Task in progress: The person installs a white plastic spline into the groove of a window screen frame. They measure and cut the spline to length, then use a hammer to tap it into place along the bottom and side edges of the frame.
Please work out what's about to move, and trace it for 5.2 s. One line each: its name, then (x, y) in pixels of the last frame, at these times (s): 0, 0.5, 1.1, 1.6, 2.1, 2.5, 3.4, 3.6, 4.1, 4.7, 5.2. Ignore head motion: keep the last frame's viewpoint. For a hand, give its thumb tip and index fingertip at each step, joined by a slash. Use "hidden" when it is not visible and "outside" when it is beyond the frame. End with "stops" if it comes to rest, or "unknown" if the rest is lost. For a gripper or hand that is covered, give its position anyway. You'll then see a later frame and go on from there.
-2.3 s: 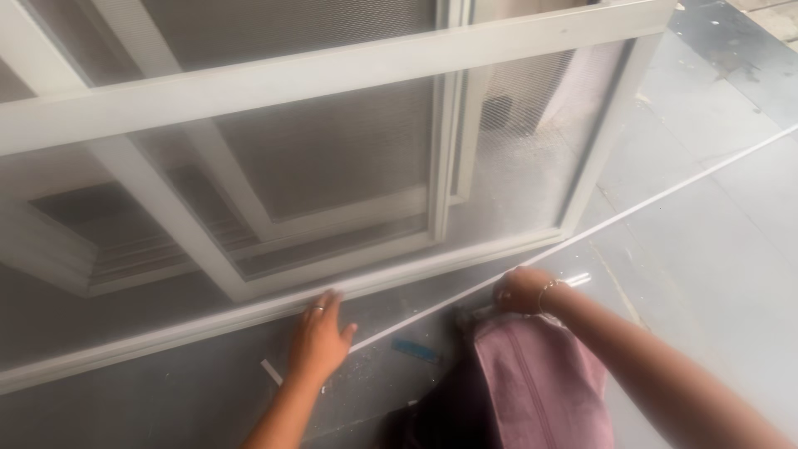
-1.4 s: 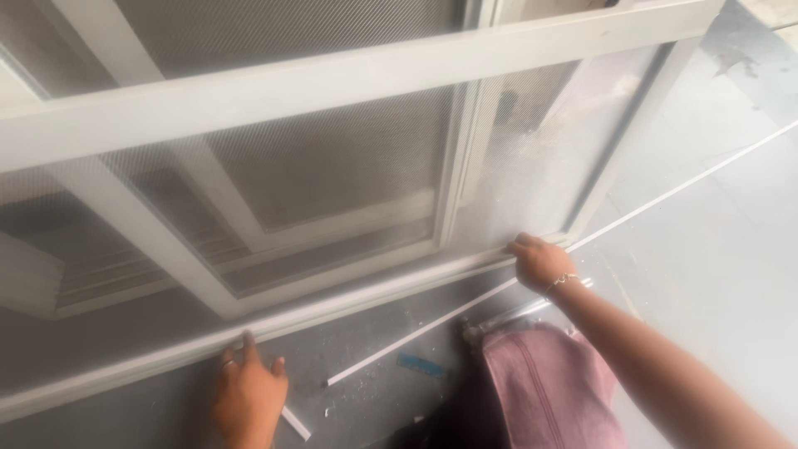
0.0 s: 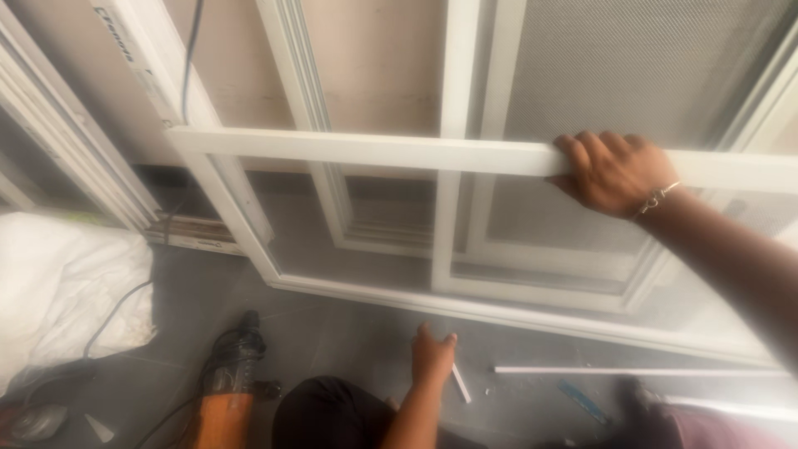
white window screen frame with mesh: (511, 237) (495, 204) (470, 154) (547, 157) (561, 239) (519, 233) (488, 220) (439, 220) stops
blue utility knife: (583, 402) (583, 402) (583, 402) (583, 402) (583, 402) (583, 402) (446, 321) (379, 287) (365, 288) (322, 286) (322, 280)
left hand: (453, 334)/(423, 322) (513, 386)/(496, 365) (459, 337)/(447, 329) (325, 270)/(311, 277) (292, 253)/(284, 261) (294, 255)/(275, 262) (335, 298)/(314, 306) (332, 300)/(311, 306) (336, 301)/(314, 310) (328, 309)/(336, 308) (328, 307)/(334, 305)

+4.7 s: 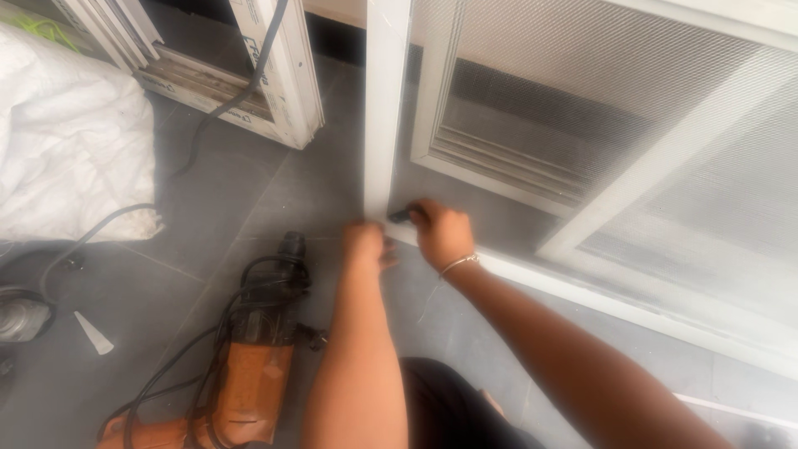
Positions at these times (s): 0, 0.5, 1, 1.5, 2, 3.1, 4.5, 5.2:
blue utility knife: (407, 215) (411, 207) (440, 235) (441, 227) (406, 216) outside (773, 340) outside
left hand: (377, 225)/(384, 224) (378, 222)/(382, 219) (387, 220)/(377, 234) (383, 221)/(369, 219) (379, 224)/(381, 225) (521, 289)/(519, 261) (659, 349)/(672, 321) (722, 371)/(728, 351)
right hand: (416, 211)/(413, 206) (420, 204)/(415, 201) (447, 237)/(443, 229) (444, 230)/(443, 223) (411, 217)/(409, 211) (797, 353)/(788, 346) (749, 336)/(716, 327) outside

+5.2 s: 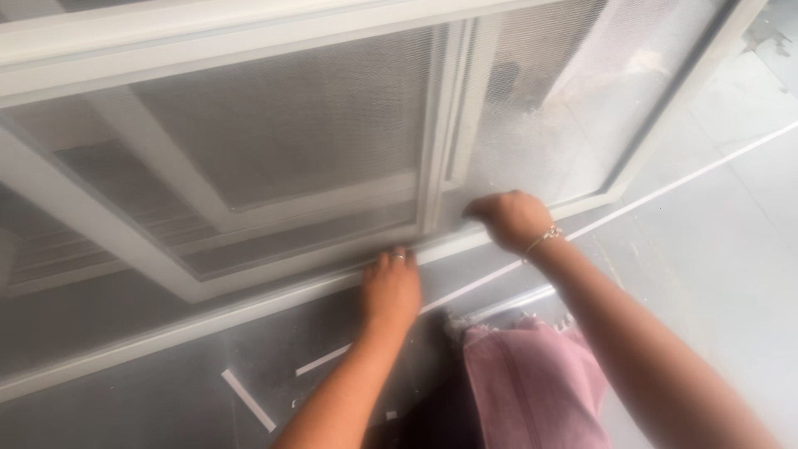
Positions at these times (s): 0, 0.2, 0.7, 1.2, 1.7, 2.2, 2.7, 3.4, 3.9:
long white plastic spline: (586, 228) (586, 228) (586, 228) (586, 228) (586, 228) (586, 228) (510, 257) (402, 246) (387, 251)
blue utility knife: (474, 212) (514, 208) (594, 184) (615, 176) (497, 269) (361, 304) stops
left hand: (407, 274)/(407, 254) (403, 276)/(404, 255) (407, 281)/(400, 251) (407, 288)/(399, 248) (377, 301)/(364, 266) (303, 378)/(288, 348) (325, 358)/(314, 341) (225, 312)/(229, 290) (165, 319)/(165, 310)
right hand: (484, 211)/(469, 219) (527, 207)/(506, 212) (602, 194)/(577, 196) (627, 184)/(600, 187) (498, 258)/(497, 252) (437, 290)/(429, 277) (426, 289)/(422, 284) (429, 243)/(419, 236) (423, 242)/(421, 236)

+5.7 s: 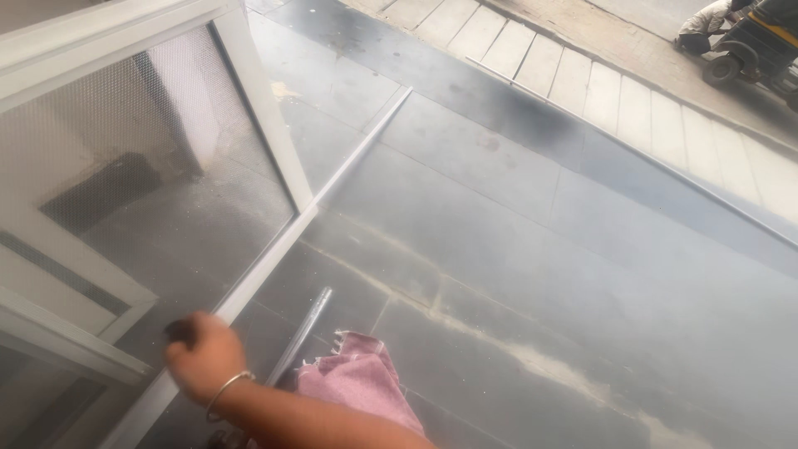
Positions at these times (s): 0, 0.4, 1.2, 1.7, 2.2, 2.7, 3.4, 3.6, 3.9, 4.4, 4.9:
long white plastic spline: (237, 293) (209, 324) (194, 353) (211, 340) (218, 340) (217, 338) (216, 340) (216, 340) (293, 290) (261, 407) outside
blue utility knife: hidden (228, 313) (287, 285) (318, 270) (315, 218) (307, 218) (346, 245) (375, 272) (407, 286) (329, 273) outside
right hand: (180, 351)/(179, 337) (207, 314)/(216, 321) (182, 343)/(188, 338) (301, 280)/(310, 273) (324, 226)/(320, 222) (316, 221)/(315, 224) (349, 253)/(349, 251) (378, 275)/(380, 273) (407, 284)/(404, 279) (328, 253)/(325, 265) outside

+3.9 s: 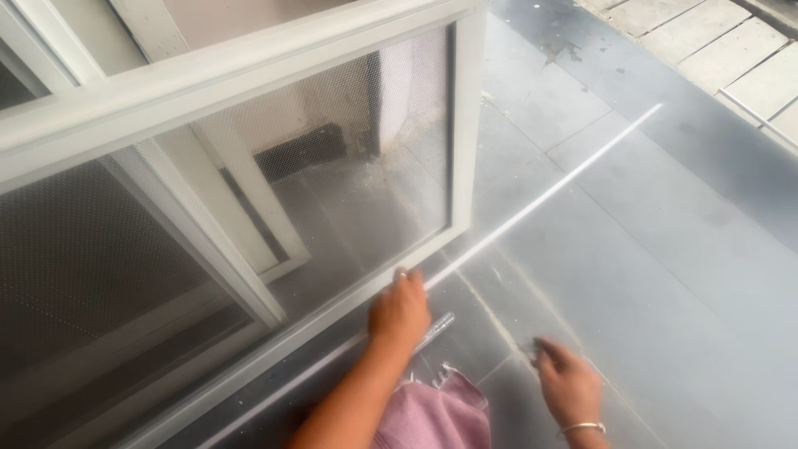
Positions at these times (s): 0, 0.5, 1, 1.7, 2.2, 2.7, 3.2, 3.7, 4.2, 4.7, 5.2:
long white plastic spline: (418, 293) (346, 411) outside outside outside outside outside outside outside outside outside
blue utility knife: (540, 350) (465, 299) outside outside outside outside outside outside outside outside outside
left hand: (421, 292)/(413, 281) (358, 417)/(342, 401) outside outside outside outside outside outside stops
right hand: (539, 346)/(536, 336) (468, 282)/(460, 290) outside outside outside outside outside outside outside outside outside

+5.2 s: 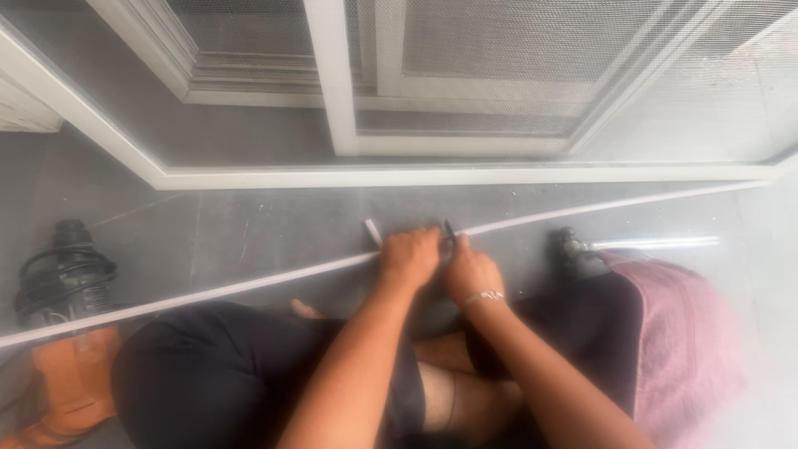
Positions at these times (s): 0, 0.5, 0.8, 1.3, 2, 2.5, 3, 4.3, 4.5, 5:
long white plastic spline: (318, 268) (315, 265) (315, 247) (219, 262) (89, 311) (379, 217) (462, 169) (467, 171) (459, 174) (460, 178)
blue utility knife: (450, 236) (461, 233) (473, 270) stops
medium-length white spline piece: hidden hidden hidden hidden (664, 255) (619, 223) stops
left hand: (433, 240)/(430, 242) (439, 237)/(430, 240) (446, 225)/(440, 224) (478, 166)/(470, 157) (442, 266)/(431, 265) (347, 236)/(349, 228) (442, 181)/(454, 161) (358, 178)/(369, 162) (365, 176)/(370, 166) (370, 181)/(371, 168)
right hand: (463, 259)/(463, 248) (465, 257)/(470, 247) (486, 255)/(498, 239) (536, 174)/(547, 166) (468, 257)/(472, 248) (680, 181)/(677, 174) (681, 202)/(676, 191) (656, 197)/(646, 178) (644, 193)/(649, 182) (630, 192)/(631, 189)

